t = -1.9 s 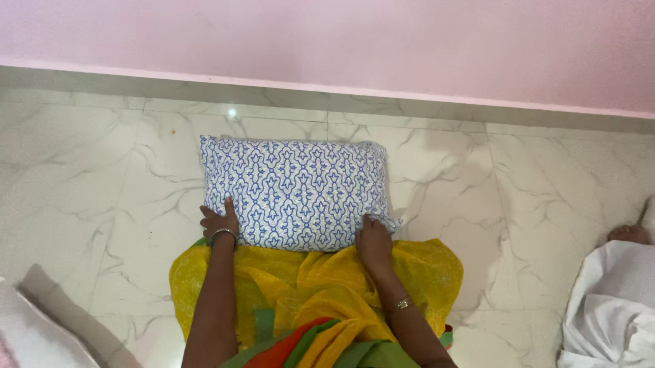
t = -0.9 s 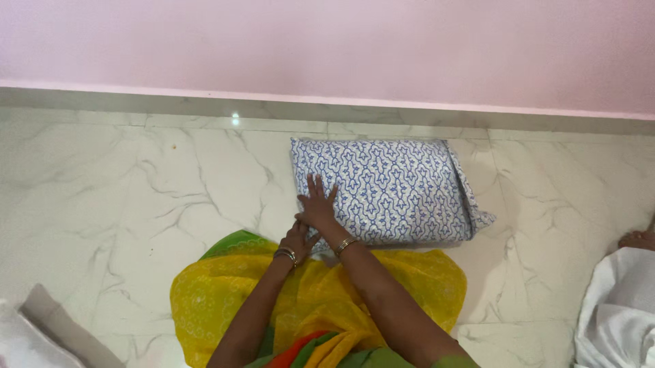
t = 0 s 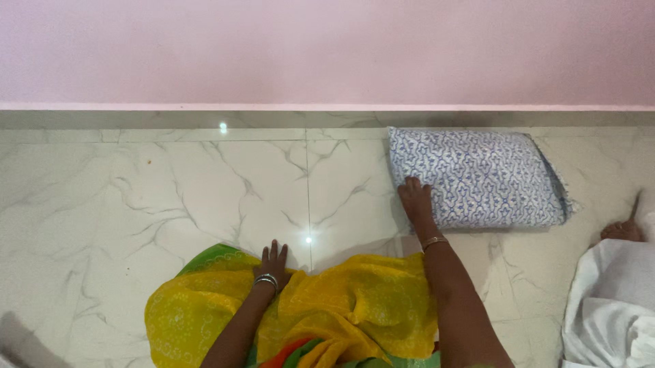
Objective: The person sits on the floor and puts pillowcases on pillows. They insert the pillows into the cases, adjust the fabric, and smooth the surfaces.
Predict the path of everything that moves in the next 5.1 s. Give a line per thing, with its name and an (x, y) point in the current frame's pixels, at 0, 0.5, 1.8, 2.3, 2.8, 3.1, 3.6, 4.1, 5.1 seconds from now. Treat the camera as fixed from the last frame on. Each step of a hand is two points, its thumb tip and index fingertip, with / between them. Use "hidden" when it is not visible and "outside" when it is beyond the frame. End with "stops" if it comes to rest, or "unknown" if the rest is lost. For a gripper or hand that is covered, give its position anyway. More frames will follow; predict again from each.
blue and white patterned pillow: (478, 179) (502, 172) (511, 176) stops
white pillow: (5, 362) (5, 362) (5, 362) outside outside (37, 288) outside (93, 220) (221, 228)
pink patterned pillowcase: outside outside outside outside outside outside (63, 246) (184, 200) (310, 217)
left hand: (298, 274)/(285, 244) (297, 275)/(286, 244) outside outside (69, 336)/(67, 352) (102, 290)/(95, 303) (216, 221)/(214, 218) (305, 224)/(298, 227) (306, 267)/(308, 262)
right hand: (404, 194)/(402, 190) (427, 200)/(439, 191) (321, 244)/(329, 224) (317, 250)/(325, 234) (317, 254)/(323, 237) (317, 257)/(322, 240) (317, 260)/(321, 244) (316, 237)/(317, 227) (409, 218)/(412, 207)

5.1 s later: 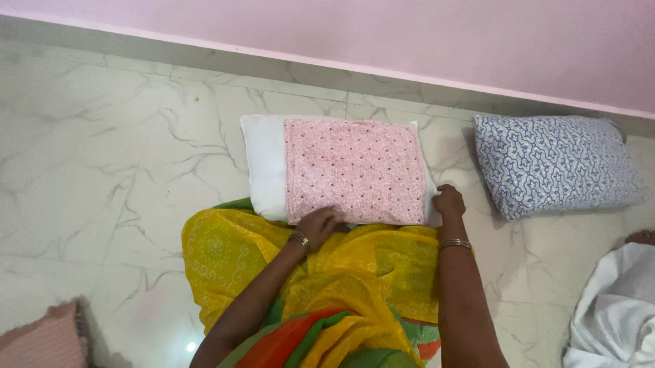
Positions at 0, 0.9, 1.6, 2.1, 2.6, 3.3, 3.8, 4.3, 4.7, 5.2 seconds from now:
white pillow: (268, 169) (273, 143) stops
pink patterned pillowcase: (353, 171) (355, 166) (347, 183) (343, 184) (337, 199) (337, 200) (279, 253) (187, 102) (222, 175) (226, 165)
left hand: (336, 221)/(337, 218) (296, 169)/(287, 164) (275, 169)/(275, 170) (242, 187)/(236, 184) (278, 206)/(262, 182) (287, 198)/(283, 189) (207, 252)/(202, 240) outside/(9, 83) (180, 232)/(169, 228) (259, 205)/(248, 187)
right hand: (434, 196)/(438, 186) (415, 180)/(421, 178) (353, 268)/(351, 266) (341, 257)/(340, 251) (325, 308)/(315, 277) (362, 313)/(350, 313) (470, 317)/(450, 319) (343, 89)/(337, 85) (337, 183)/(325, 173) (333, 195)/(333, 167)

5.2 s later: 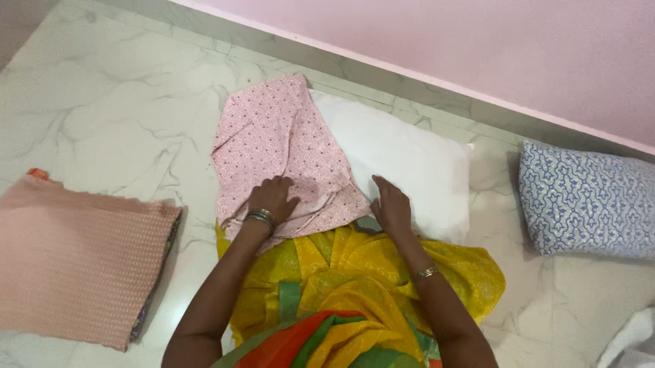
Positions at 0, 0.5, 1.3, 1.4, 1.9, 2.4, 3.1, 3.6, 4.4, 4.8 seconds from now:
white pillow: (404, 169) (408, 152) (381, 239) (372, 237) (356, 264) (359, 276) (364, 275) (361, 272) (348, 263) (354, 250)
pink patterned pillowcase: (281, 158) (279, 151) (266, 139) (264, 136) (267, 136) (276, 135) (275, 142) (274, 138) (271, 132) (271, 133)
left hand: (297, 201)/(289, 181) (311, 184)/(304, 163) (316, 197)/(309, 190) (316, 196)/(309, 188) (310, 184)/(304, 176) (298, 189)/(298, 183) (322, 208)/(322, 203) (313, 178)/(311, 173) (310, 165)/(311, 158) (314, 169)/(316, 161)
right hand: (371, 204)/(376, 175) (428, 170)/(423, 150) (389, 178)/(388, 159) (370, 164)/(379, 148) (342, 223)/(336, 206) (330, 235)/(319, 219) (334, 240)/(327, 226) (332, 233)/(326, 220) (339, 200)/(337, 185) (348, 183)/(355, 155)

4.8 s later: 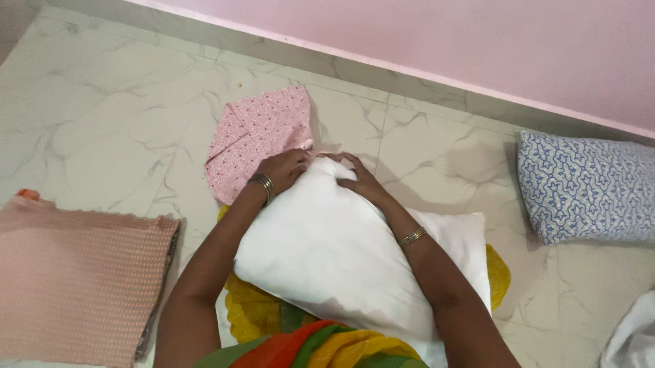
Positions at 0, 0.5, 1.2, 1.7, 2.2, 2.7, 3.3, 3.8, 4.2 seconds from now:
white pillow: (348, 250) (347, 255) (352, 240) (356, 238) (358, 236) (360, 247) (374, 244) (385, 229) (395, 228)
pink patterned pillowcase: (258, 135) (254, 140) (282, 126) (292, 117) (283, 136) (275, 136) (275, 131) (258, 145) (280, 159)
left hand: (305, 169)/(306, 160) (310, 166)/(320, 158) (232, 198)/(229, 196) (279, 137)/(278, 132) (238, 193)/(229, 179) (260, 180)/(258, 176) (284, 196)/(277, 188) (300, 154)/(298, 144) (331, 208)/(327, 198)
right hand: (340, 181)/(346, 151) (329, 175)/(329, 164) (355, 155)/(355, 145) (353, 163)/(354, 152) (367, 153)/(366, 145) (317, 187)/(324, 159) (319, 166)/(321, 146) (299, 193)/(302, 169) (303, 211)/(300, 189)

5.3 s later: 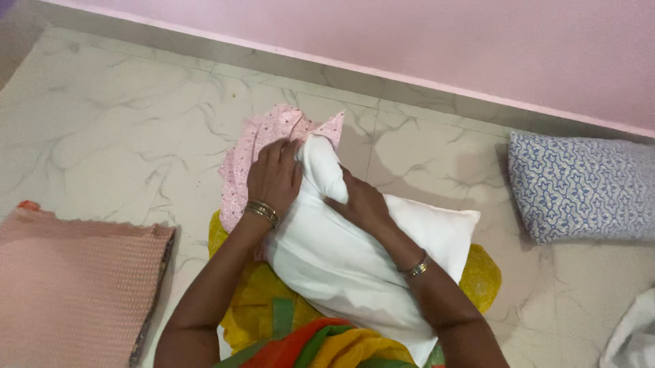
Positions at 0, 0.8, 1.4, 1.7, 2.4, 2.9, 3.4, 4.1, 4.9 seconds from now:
white pillow: (358, 256) (360, 275) (365, 263) (363, 262) (362, 244) (361, 226) (348, 243) (367, 241) (388, 248)
pink patterned pillowcase: (256, 148) (281, 171) (301, 168) (302, 167) (305, 157) (336, 134) (301, 164) (290, 167) (302, 179)
left hand: (298, 165)/(295, 143) (389, 211)/(391, 206) (331, 214)/(330, 199) (273, 215)/(270, 207) (300, 204)/(297, 196) (316, 215)/(319, 195) (309, 240)/(299, 225) (292, 203)/(289, 196) (356, 229)/(357, 222)
right hand: (327, 201)/(342, 165) (320, 226)/(320, 210) (343, 208)/(345, 195) (326, 224)/(329, 199) (325, 187)/(328, 176) (377, 158)/(381, 149) (327, 184)/(333, 173) (300, 244)/(302, 213) (310, 248)/(308, 230)

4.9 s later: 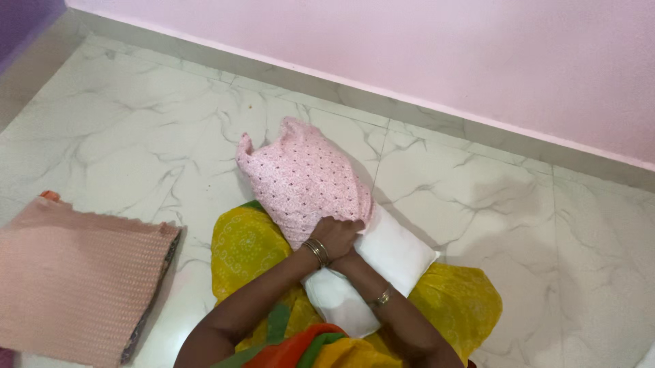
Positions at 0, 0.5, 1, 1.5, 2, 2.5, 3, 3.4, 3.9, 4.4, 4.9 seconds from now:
white pillow: (384, 256) (353, 263) (315, 269) (314, 298) (328, 277) (303, 290) (330, 282) (335, 261) (363, 231) (353, 250) (352, 236)
pink patterned pillowcase: (305, 182) (294, 178) (280, 166) (301, 177) (315, 185) (315, 188) (317, 183) (345, 170) (332, 149) (304, 160) (291, 173)
left hand: (353, 234)/(356, 228) (336, 231)/(331, 223) (322, 187)/(331, 162) (372, 246)/(376, 240) (326, 223)/(334, 205) (257, 239)/(259, 223) (335, 233)/(344, 228) (302, 214)/(303, 204) (347, 244)/(340, 244) (305, 236)/(304, 223) (270, 265)/(263, 258)
right hand: (307, 249)/(307, 232) (377, 206)/(377, 211) (338, 240)/(336, 209) (323, 254)/(317, 231) (367, 247)/(372, 234) (287, 253)/(296, 235) (312, 227)/(316, 213) (341, 199)/(344, 188) (343, 208)/(346, 194) (304, 267)/(306, 242) (296, 253)/(298, 234)

